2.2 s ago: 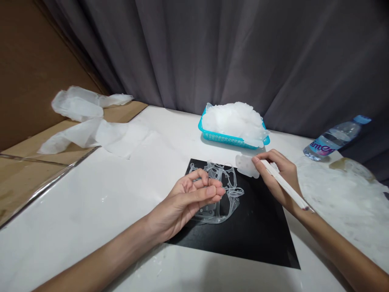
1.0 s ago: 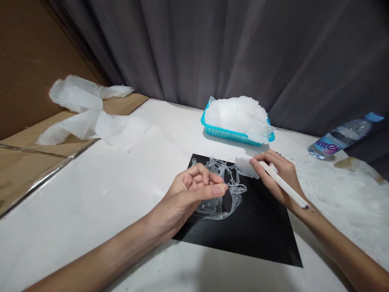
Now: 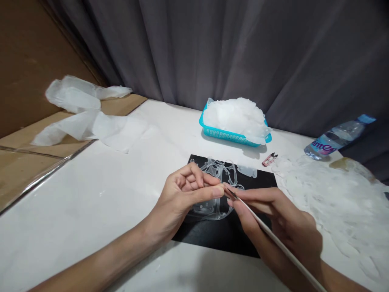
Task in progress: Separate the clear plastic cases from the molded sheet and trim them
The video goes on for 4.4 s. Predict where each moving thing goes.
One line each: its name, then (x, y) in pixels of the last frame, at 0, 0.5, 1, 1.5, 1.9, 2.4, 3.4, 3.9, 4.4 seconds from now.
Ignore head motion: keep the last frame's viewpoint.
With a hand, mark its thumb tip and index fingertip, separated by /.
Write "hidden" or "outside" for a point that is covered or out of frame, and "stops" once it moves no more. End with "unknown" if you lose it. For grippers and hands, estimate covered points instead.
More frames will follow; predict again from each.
white craft knife: (270, 234) (272, 236) (266, 234) (262, 235) (256, 234) (255, 234) (252, 234) (253, 233) (252, 246)
left hand: (224, 189)/(200, 191) (225, 193)/(202, 195) (224, 190)/(202, 194) (223, 190)/(201, 192) (222, 189)/(200, 191) (222, 189)/(200, 193) (224, 189)/(203, 192) (224, 187)/(205, 191) (214, 177)/(219, 194)
right hand: (237, 211)/(236, 199) (236, 212)/(231, 198) (235, 208)/(231, 197) (235, 212)/(234, 200) (231, 213)/(230, 204) (231, 212)/(229, 204) (230, 211)/(230, 200) (230, 213)/(230, 198) (233, 209)/(224, 214)

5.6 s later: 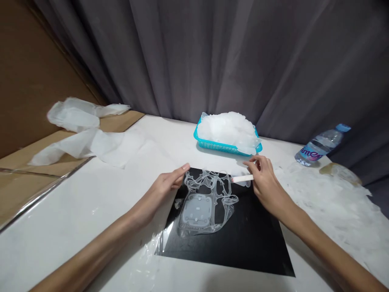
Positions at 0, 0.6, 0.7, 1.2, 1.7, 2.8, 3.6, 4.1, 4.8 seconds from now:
white craft knife: (244, 178) (245, 181) (255, 170) (246, 143) (252, 142) (261, 158) (231, 229) (230, 243) (237, 263)
clear plastic case: (241, 180) (244, 165) (252, 150) (247, 130) (245, 132) hidden hidden hidden hidden
left hand: (192, 167)/(177, 192) (199, 185)/(190, 193) (198, 182)/(184, 197) (203, 195)/(186, 207) (203, 193)/(187, 207) (200, 225)/(204, 201) (195, 234)/(206, 203) (197, 235)/(208, 204) (197, 238)/(211, 206)
right hand: (254, 172)/(241, 165) (247, 169)/(245, 170) (254, 155)/(252, 152) (244, 136)/(240, 137) (245, 139)/(246, 133) (260, 137)/(248, 138) (206, 230)/(203, 228) (205, 237)/(199, 236) (208, 237)/(204, 239)

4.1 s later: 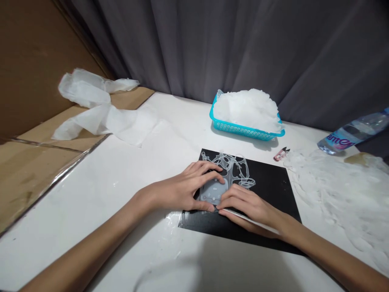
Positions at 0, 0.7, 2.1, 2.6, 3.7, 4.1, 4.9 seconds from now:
white craft knife: (250, 221) (256, 238) (259, 238) (260, 240) (255, 221) (259, 216) (305, 156)
clear plastic case: (214, 190) (214, 190) (214, 190) (214, 190) (219, 172) (219, 174) (246, 148)
stringy clear plastic sheet remnant: (233, 175) (233, 175) (233, 175) (233, 175) (227, 162) (228, 163) (230, 173)
left hand: (216, 211)/(225, 184) (216, 214)/(228, 186) (217, 213)/(229, 186) (217, 214)/(229, 186) (232, 178)/(227, 192) (229, 177)/(220, 194) (212, 182)/(196, 189)
right hand: (224, 214)/(219, 213) (227, 214)/(222, 216) (231, 213)/(227, 218) (233, 213)/(228, 219) (235, 189)/(227, 176) (238, 187)/(230, 179) (269, 143)/(263, 150)

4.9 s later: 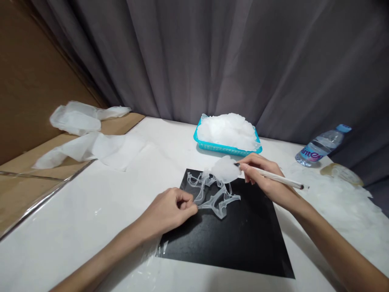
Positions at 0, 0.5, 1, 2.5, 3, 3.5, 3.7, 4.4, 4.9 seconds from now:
white craft knife: (272, 176) (271, 199) (240, 229) (278, 193) (288, 190) (299, 188) (304, 187) (236, 198) (228, 134)
clear plastic case: (225, 170) (195, 195) (193, 205) (201, 207) (203, 209) (206, 214) (209, 222) (207, 176) (215, 125)
stringy clear plastic sheet remnant: (213, 195) (216, 203) (216, 203) (236, 189) hidden hidden hidden hidden hidden
left hand: (195, 205)/(178, 214) (207, 202)/(201, 202) (209, 207)/(203, 197) (197, 178)/(212, 192) (197, 178)/(214, 192) (190, 173)/(218, 189) (190, 174)/(222, 193) (182, 174)/(189, 173) (132, 160)/(128, 158)
right hand: (243, 165)/(239, 171) (233, 183)/(219, 180) (211, 210)/(208, 211) (240, 178)/(241, 182) unknown

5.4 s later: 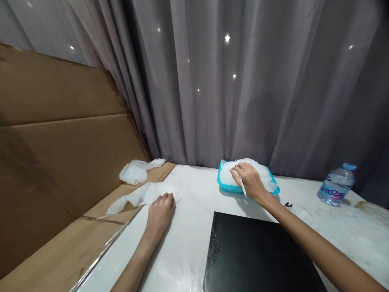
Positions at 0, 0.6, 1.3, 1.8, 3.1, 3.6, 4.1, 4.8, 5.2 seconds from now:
white craft knife: (242, 184) (217, 226) (210, 223) (230, 216) (299, 204) (309, 200) outside (310, 194) (345, 194)
molded sheet of clear plastic cases: (152, 195) (155, 195) (160, 203) (182, 200) (242, 244) (246, 234) (296, 229) (259, 249) (268, 246)
left hand: (172, 200)/(172, 202) (174, 204)/(171, 197) (176, 194)/(179, 198) (185, 206)/(185, 216) (256, 179)/(257, 199) (233, 204)/(230, 190) (227, 189)/(216, 189) (243, 207)/(240, 205) (253, 199)/(247, 206)
right hand: (232, 171)/(232, 174) (205, 209)/(207, 213) (197, 218)/(200, 199) (215, 200)/(213, 197) (254, 189)/(249, 179) (260, 179)/(264, 190) (347, 172)/(345, 165) (292, 209)/(295, 205) (318, 205)/(320, 205)

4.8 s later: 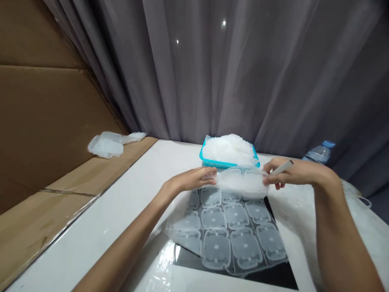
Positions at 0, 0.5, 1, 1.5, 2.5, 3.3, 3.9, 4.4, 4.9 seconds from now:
white craft knife: (280, 169) (313, 167) (288, 216) (272, 247) (262, 235) stops
small pink thread snips: (263, 184) (263, 184) (263, 184) (263, 184) (268, 179) (257, 180) (244, 182) (235, 183) (234, 184)
left hand: (217, 182)/(215, 180) (226, 175)/(219, 181) (229, 184)/(228, 189) (228, 177)/(226, 181) (226, 179)/(229, 181) (228, 181)/(231, 179) (228, 182)/(235, 176) (230, 184)/(234, 179) (230, 184)/(235, 180)
right hand: (262, 184)/(266, 180) (286, 179)/(289, 180) unknown

